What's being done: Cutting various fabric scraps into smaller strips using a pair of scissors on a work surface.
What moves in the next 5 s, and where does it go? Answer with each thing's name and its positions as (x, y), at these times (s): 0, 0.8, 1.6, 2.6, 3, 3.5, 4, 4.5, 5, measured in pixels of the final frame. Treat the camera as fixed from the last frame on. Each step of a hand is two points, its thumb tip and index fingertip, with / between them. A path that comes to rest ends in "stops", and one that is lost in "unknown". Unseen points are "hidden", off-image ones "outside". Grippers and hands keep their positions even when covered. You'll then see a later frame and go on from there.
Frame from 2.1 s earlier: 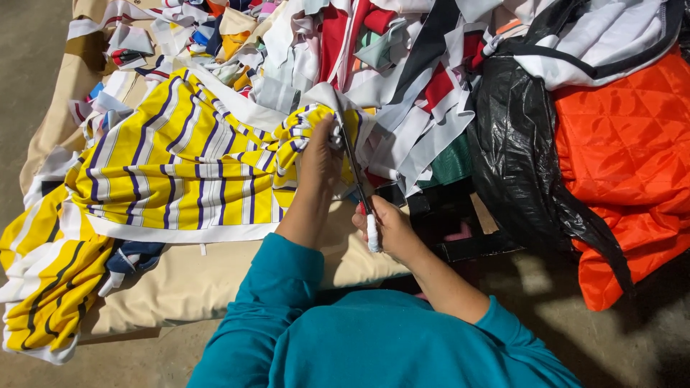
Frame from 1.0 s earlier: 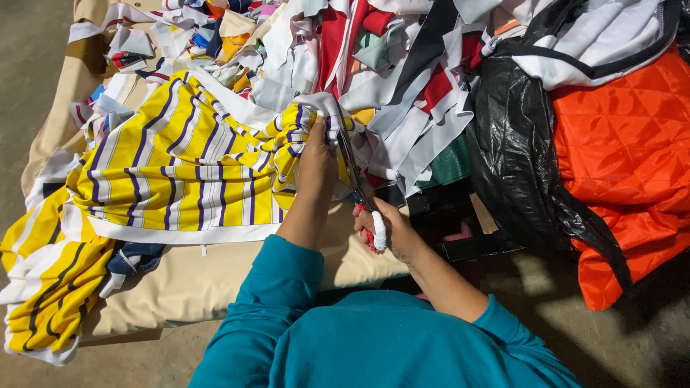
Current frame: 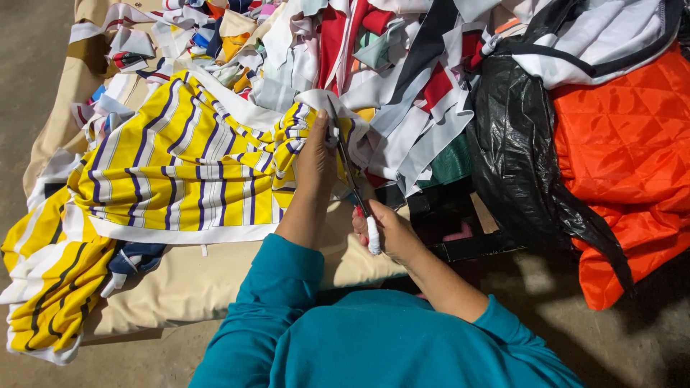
scissors with red and white wrapped handles: (357, 189) (359, 188) (356, 181) (351, 182) (352, 178) (356, 174) (358, 168) stops
left hand: (323, 109)/(319, 112) (321, 126)/(318, 134) (327, 127)/(320, 133) (324, 121)/(313, 132) (315, 116)/(309, 129) (292, 125)/(306, 133) (285, 136)/(309, 136) (288, 147)/(311, 137) (300, 154)/(314, 138)
right hand: (347, 216)/(354, 221) (351, 208)/(353, 223) (348, 209)/(356, 216) (347, 215)/(355, 219) (346, 212)/(356, 215) (346, 210)/(357, 214) (347, 204)/(357, 207) (350, 202)/(358, 203) (352, 201)/(361, 201)

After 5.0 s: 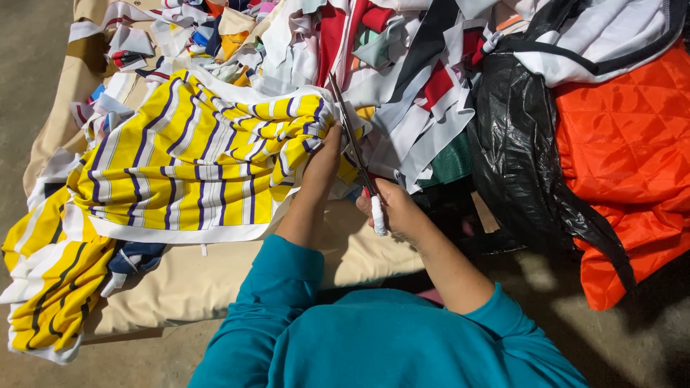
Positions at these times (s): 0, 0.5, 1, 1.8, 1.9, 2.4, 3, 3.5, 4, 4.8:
scissors with red and white wrapped handles: (359, 162) (367, 197) (360, 220) (360, 220) (360, 220) (360, 220) (360, 220) (360, 220) (360, 220) (354, 218)
yellow fabric with purple and white stripes: (196, 163) (180, 164) (188, 165) (190, 167) (189, 169) (192, 161) (211, 146) (217, 145) (219, 138) (207, 143)
small white and yellow fabric offcut: hidden (349, 164) (349, 164) outside hidden hidden hidden hidden hidden hidden
left hand: (301, 153)/(315, 137) (279, 110)/(280, 91) (311, 118)/(316, 125) (303, 109)/(327, 114) (299, 110)/(326, 116) (327, 105)/(330, 106) (283, 103)/(298, 104) (342, 113)/(328, 115) (324, 98)/(331, 109) (286, 103)/(309, 97)
right hand: (353, 200)/(361, 200) (368, 231)/(381, 222) (368, 209)/(362, 180) (407, 37)/(402, 21) (419, 28)/(414, 17) (331, 128)/(327, 134) (422, 67)/(409, 73) (347, 110)/(347, 117) (389, 87)/(379, 83) (374, 245)/(377, 236)

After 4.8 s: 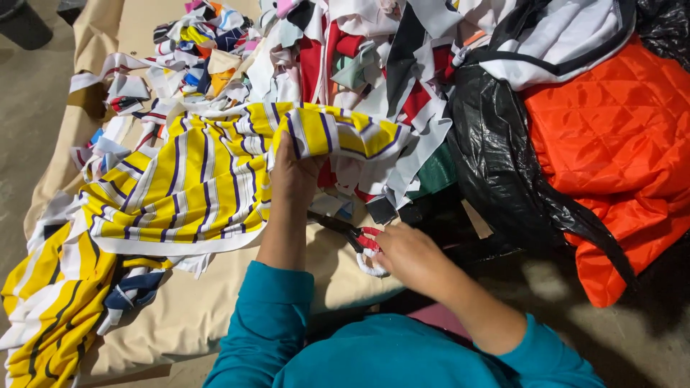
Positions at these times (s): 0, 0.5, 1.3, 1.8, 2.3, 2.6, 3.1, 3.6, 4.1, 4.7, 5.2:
scissors with red and white wrapped handles: (354, 232) (357, 231) (347, 121) (350, 100) (365, 103) (356, 107) (326, 130) (324, 165) (321, 166) (307, 159) (310, 160)
yellow fabric with purple and white stripes: (210, 172) (213, 171) (210, 175) (211, 171) (208, 171) (205, 171) (192, 178) (187, 181) stops
left hand: (282, 130)/(303, 123) (289, 132)/(309, 126) (304, 129)/(310, 117) (328, 121)/(323, 133) (311, 120)/(299, 130) (296, 125)/(302, 132) (252, 108)/(264, 98) (235, 112)/(250, 97) (252, 110)/(265, 100) (254, 111)/(260, 101) (255, 115)/(259, 108)
right hand: (377, 261)/(379, 252) (379, 253)/(377, 246) (337, 155)/(343, 147) (327, 129)/(338, 117) (338, 131)/(346, 128) (340, 138)/(347, 133) (335, 149)/(333, 163) (355, 189)/(362, 194) (337, 185)/(342, 193) (323, 191)/(335, 189) (324, 187)/(334, 188)

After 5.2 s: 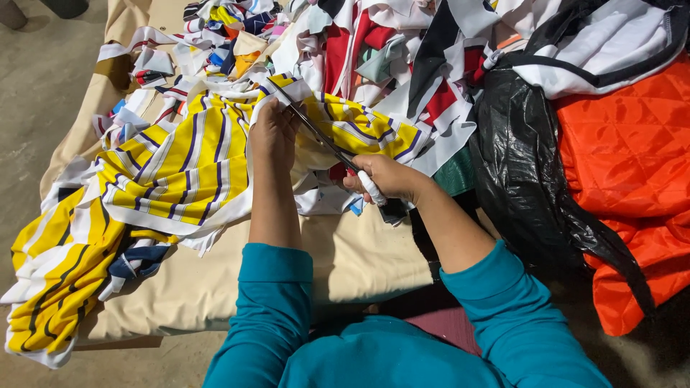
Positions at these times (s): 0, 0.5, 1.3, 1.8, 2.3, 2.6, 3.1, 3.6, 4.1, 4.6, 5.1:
left hand: (279, 101)/(283, 95) (279, 100)/(281, 94) (275, 97)/(288, 101) (275, 99)/(287, 103) (285, 97)/(296, 103) (280, 97)/(292, 101) (282, 97)/(293, 101) (287, 98)/(294, 99) (285, 96)/(289, 101) stops
right hand: (339, 179)/(349, 181) (336, 180)/(350, 184) (335, 182)/(350, 184) (333, 177)/(351, 183) (328, 185)/(349, 189) (330, 180)/(351, 187) (327, 185)/(349, 189) (326, 185)/(345, 187) (330, 184)/(351, 189) (334, 192)/(348, 195) (348, 190)/(356, 194)

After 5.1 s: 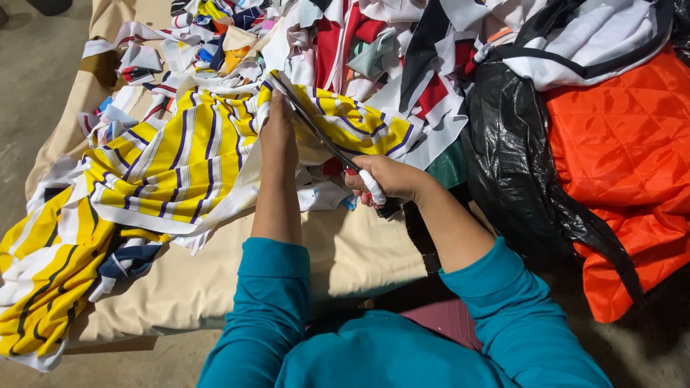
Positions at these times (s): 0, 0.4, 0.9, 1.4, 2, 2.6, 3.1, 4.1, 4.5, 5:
left hand: (276, 91)/(278, 102) (289, 88)/(290, 111) (276, 78)/(281, 82) (288, 102)/(286, 106) (267, 86)/(281, 82) (259, 93)/(272, 97) (273, 91)/(271, 87) (282, 95)/(275, 94) (299, 94)/(306, 101) (276, 77)/(285, 81)
right hand: (340, 187)/(349, 190) (348, 178)/(356, 184) (347, 180)/(352, 183) (344, 182)/(353, 186) (337, 179)/(348, 182) (334, 173)/(344, 177) (335, 179)/(342, 179) (333, 174)/(344, 179) (340, 173)/(350, 179) (343, 178)/(355, 180)

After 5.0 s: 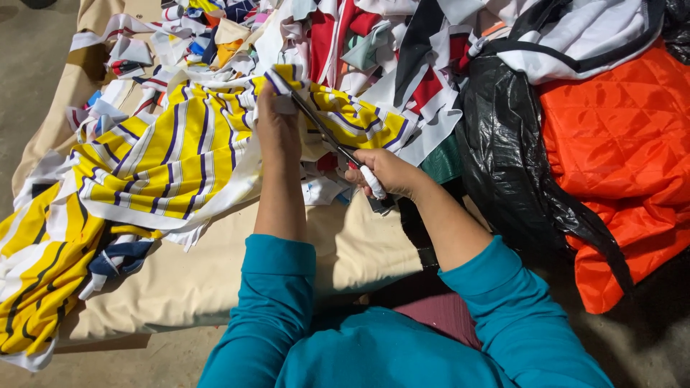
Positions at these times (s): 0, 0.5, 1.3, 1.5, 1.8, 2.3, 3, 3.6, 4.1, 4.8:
scissors with red and white wrapped handles: (335, 147) (329, 148) (328, 146) (329, 142) (329, 142) (328, 145) (335, 148) (329, 133) (334, 136) (330, 133)
left hand: (272, 72)/(280, 76) (256, 79)/(264, 83) (270, 82)/(277, 82) (275, 80)/(280, 86) (271, 77)/(276, 84) (276, 75)/(278, 90) (288, 74)/(287, 93) (281, 72)/(278, 88) (275, 62)/(284, 82) (282, 73)/(279, 82)
right hand: (340, 174)/(351, 177) (339, 178)/(348, 180) (336, 180)/(343, 184) (334, 171)/(342, 177) (335, 172)/(345, 177) (329, 173)/(339, 178) (335, 181)/(340, 183) (344, 167)/(343, 157) (340, 158)/(348, 164) (336, 154)/(343, 158)

